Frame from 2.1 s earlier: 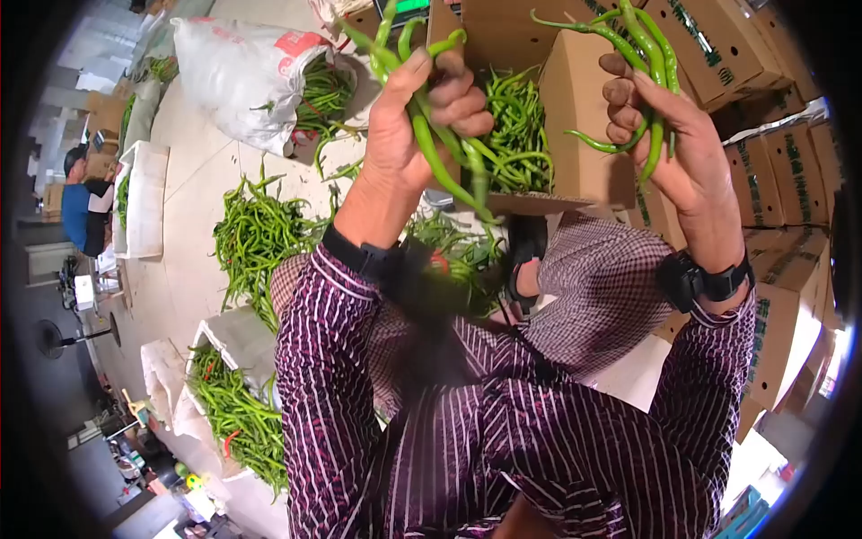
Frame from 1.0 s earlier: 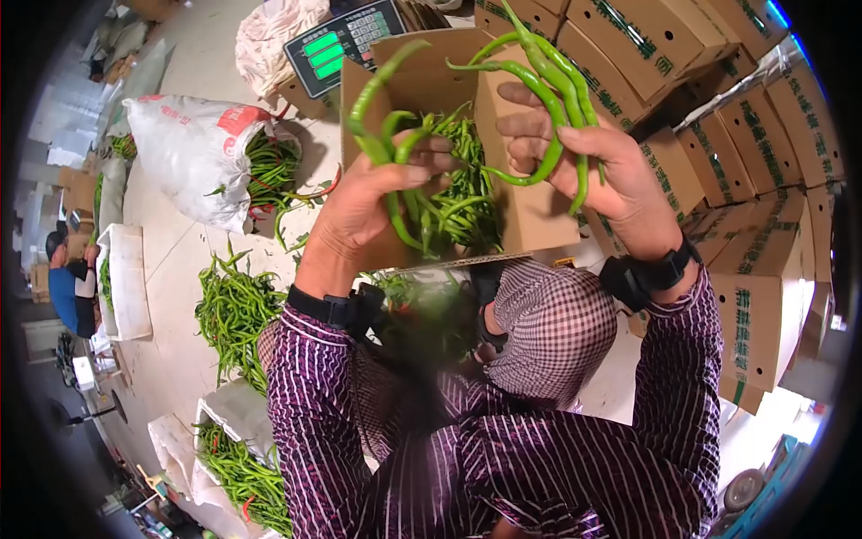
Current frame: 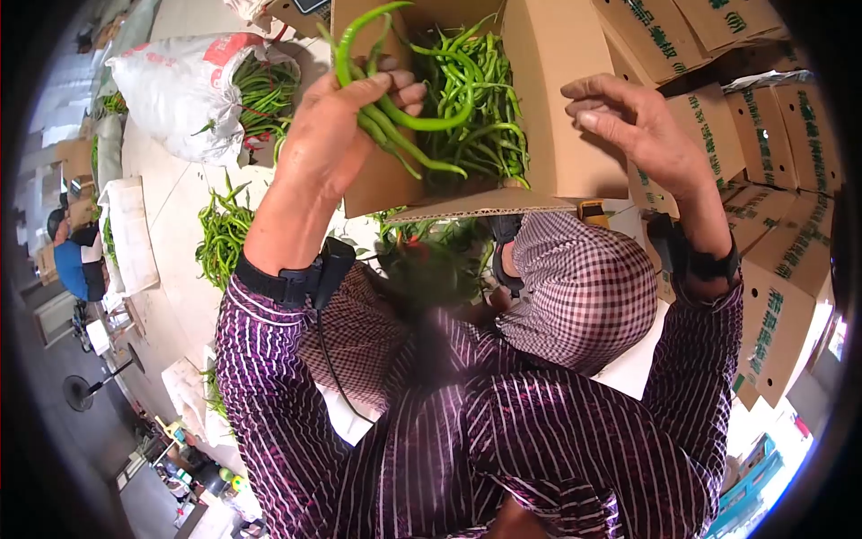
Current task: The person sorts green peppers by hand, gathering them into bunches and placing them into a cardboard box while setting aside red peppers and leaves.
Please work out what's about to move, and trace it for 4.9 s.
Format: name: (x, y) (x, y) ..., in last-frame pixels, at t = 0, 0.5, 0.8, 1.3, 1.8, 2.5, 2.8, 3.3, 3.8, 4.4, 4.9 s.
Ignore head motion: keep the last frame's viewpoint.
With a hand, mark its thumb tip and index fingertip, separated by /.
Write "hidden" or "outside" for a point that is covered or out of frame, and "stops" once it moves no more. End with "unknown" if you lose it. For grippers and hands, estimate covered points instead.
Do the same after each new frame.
bunch of curved green peppers: (391, 97) (482, 149) (482, 149) (482, 149) hidden hidden hidden hidden hidden hidden hidden
small bunch of green peppers: hidden hidden hidden hidden hidden (291, 224) (333, 231) (364, 194) (349, 228) (330, 238) (343, 200)
left hand: (378, 73)/(390, 65) (300, 157)/(314, 131) (230, 196)/(240, 182) (304, 280)/(308, 276) (316, 279)/(313, 268) (304, 243)/(300, 234) (325, 267)/(316, 258) (342, 308)/(330, 292) (316, 297)/(314, 304) (309, 284)/(297, 276) (274, 283)/(279, 276)
right hand: (588, 116)/(572, 95) (579, 109)/(564, 97) (465, 47)/(459, 36) (496, 85)/(486, 69) (460, 58)/(452, 34) (333, 298)/(332, 287) (305, 261)/(315, 263) (327, 216)/(335, 219) (316, 252)/(322, 259) (301, 269)/(306, 269) (293, 208)/(300, 208)

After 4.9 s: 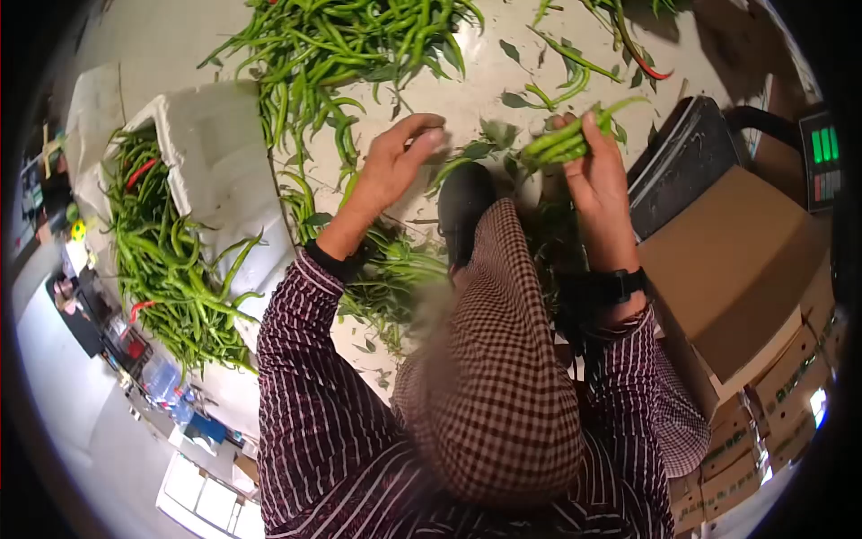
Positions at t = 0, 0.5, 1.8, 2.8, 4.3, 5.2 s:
small bunch of green peppers: (572, 137) (587, 160) (590, 173) (594, 183) (693, 236) (665, 276)
handful of long green peppers: hidden hidden (433, 29) (492, 61) (763, 441) (699, 408)
left hand: (438, 137)/(441, 126) (503, 166)/(504, 159) (433, 55)/(424, 15) (515, 61)/(496, 39) unknown
right hand: (589, 115)/(577, 113) (598, 140)/(586, 133) (580, 179)/(578, 172) (602, 194)/(596, 192) (719, 454)/(732, 430) (709, 391)/(715, 361)

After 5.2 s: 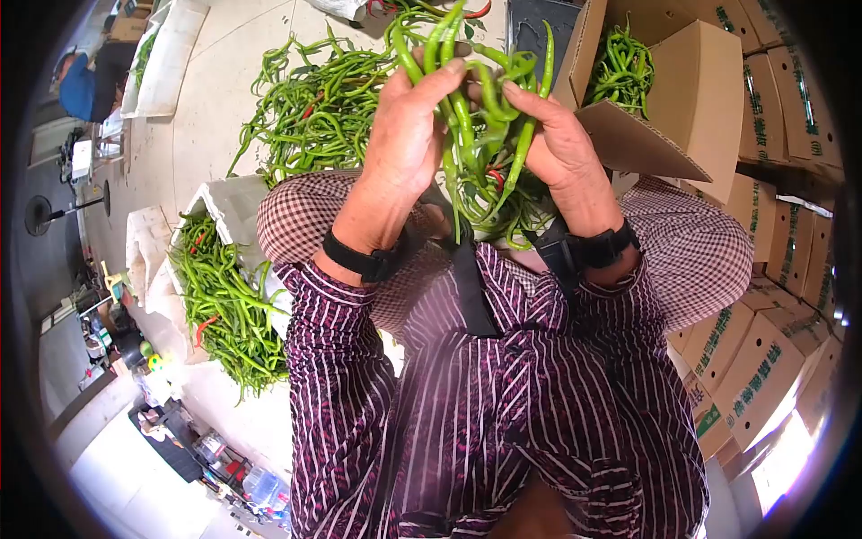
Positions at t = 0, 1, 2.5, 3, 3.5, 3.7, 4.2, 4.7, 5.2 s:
small bunch of green peppers: (519, 108) (710, 97) hidden hidden hidden hidden hidden hidden hidden
handful of long green peppers: (447, 88) (452, 76) (508, 100) (520, 115) (528, 117) (561, 114) (626, 95) (726, 58) hidden
left hand: (456, 65)/(461, 51) (453, 61)/(468, 37) (513, 85)/(533, 74) (514, 100)/(533, 96) (523, 102)/(549, 108) (513, 96)/(517, 76) (501, 89)/(512, 78) (301, 92)/(335, 64) (324, 193)/(328, 188)
right hand: (512, 89)/(486, 73) (719, 94)/(687, 40) (524, 148)/(525, 131) (537, 117)/(520, 101) (506, 155)/(502, 112) (557, 109)/(538, 95) (628, 87)/(582, 58) (724, 30)/(706, 20) (556, 115)/(552, 111)

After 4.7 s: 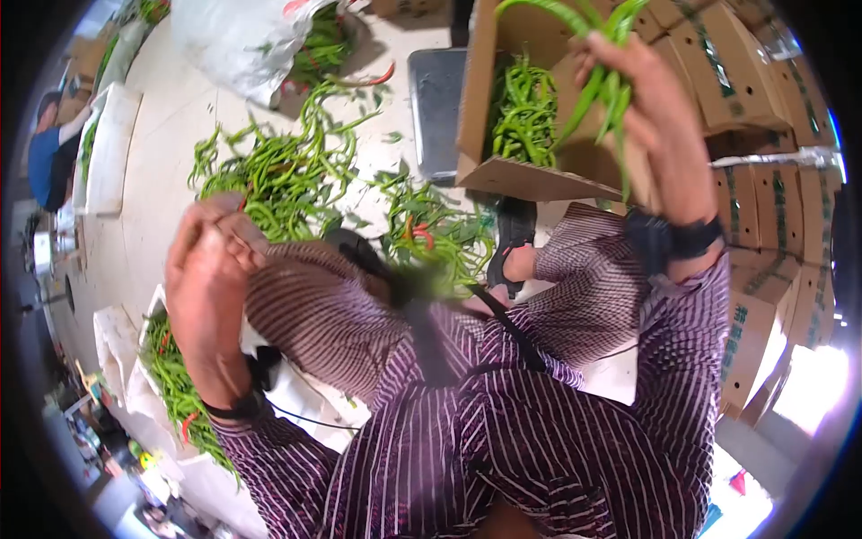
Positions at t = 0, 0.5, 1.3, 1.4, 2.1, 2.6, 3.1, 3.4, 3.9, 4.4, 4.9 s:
green pepper bunch with one brownish pepper: hidden hidden (270, 241) (274, 244) (276, 235) (256, 245) (273, 250) (276, 251) (274, 233) (298, 226) (269, 235)
left hand: (212, 233)/(236, 195) (267, 283)/(270, 277) (261, 243)/(260, 236) (266, 247)/(266, 239) (269, 242)/(272, 229) (253, 256)/(255, 247) (264, 261)/(264, 245) (265, 262)/(260, 248) (282, 235)/(277, 229) (311, 234)/(294, 229) (277, 236)/(272, 235)
right hand: (594, 41)/(577, 34) (436, 188)/(436, 181) (392, 242)/(397, 246) (390, 241)/(395, 245) (402, 234)/(405, 238) (405, 236)/(407, 240) (407, 236)/(409, 239) (407, 235)/(408, 239) (404, 235)/(406, 240) (411, 235)/(414, 239) (406, 232)/(406, 235)

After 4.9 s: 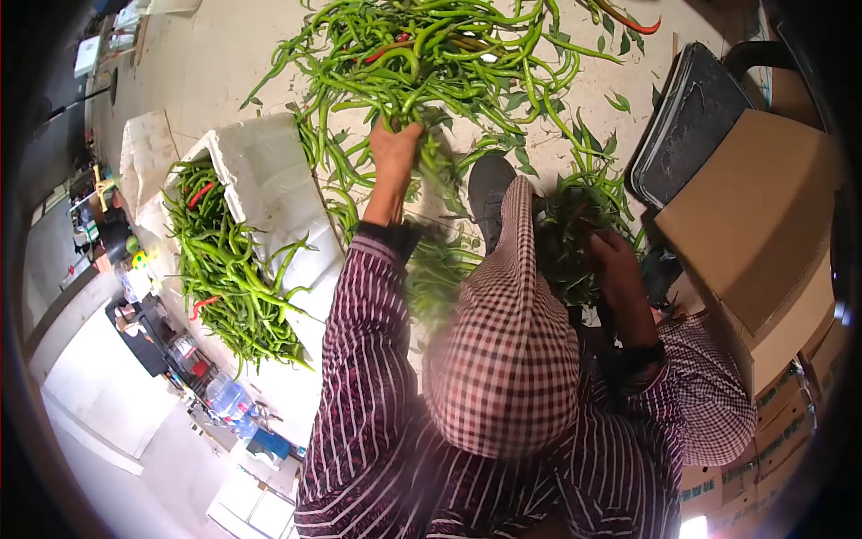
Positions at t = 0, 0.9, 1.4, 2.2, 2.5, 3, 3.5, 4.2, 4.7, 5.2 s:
green pepper bunch with one brownish pepper: (411, 121) outside outside (661, 457) (674, 409) (687, 376) (695, 384) (688, 369) (701, 371) (696, 363)
right hand: (594, 237)/(587, 234) (758, 454)/(735, 378) (689, 449)/(683, 411) (696, 427)/(700, 386) (683, 422)/(691, 359) (720, 368)/(710, 326) (723, 387)/(719, 343) (704, 375)/(710, 320) (706, 368)/(703, 332) (665, 379)/(691, 325)

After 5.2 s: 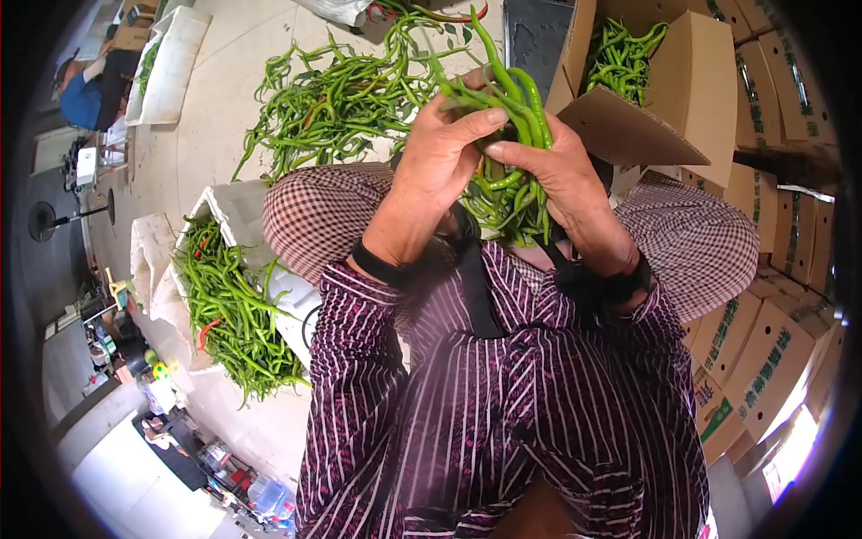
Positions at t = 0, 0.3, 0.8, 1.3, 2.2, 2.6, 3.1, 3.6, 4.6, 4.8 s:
green pepper bunch with one brownish pepper: (515, 119) (517, 133) (532, 134) (545, 144) (574, 130) (507, 138) (520, 115) (436, 112) (527, 115) (574, 111)
left hand: (497, 112)/(492, 74) (487, 106)/(496, 84) (464, 88)/(478, 75) (492, 108)/(489, 88) (397, 63)/(444, 56) (417, 76)/(458, 72) (456, 84)/(451, 75) (415, 80)/(431, 55) (566, 126)/(563, 55) (587, 95)/(576, 50)
right hand: (495, 145)/(499, 110) (514, 139)/(500, 112) (525, 152)/(510, 123) (526, 158)/(526, 128) (566, 135)/(554, 114) (491, 161)/(480, 121) (508, 122)/(495, 109) (537, 183)/(537, 150) (582, 198)/(586, 145) (620, 193)/(622, 134)

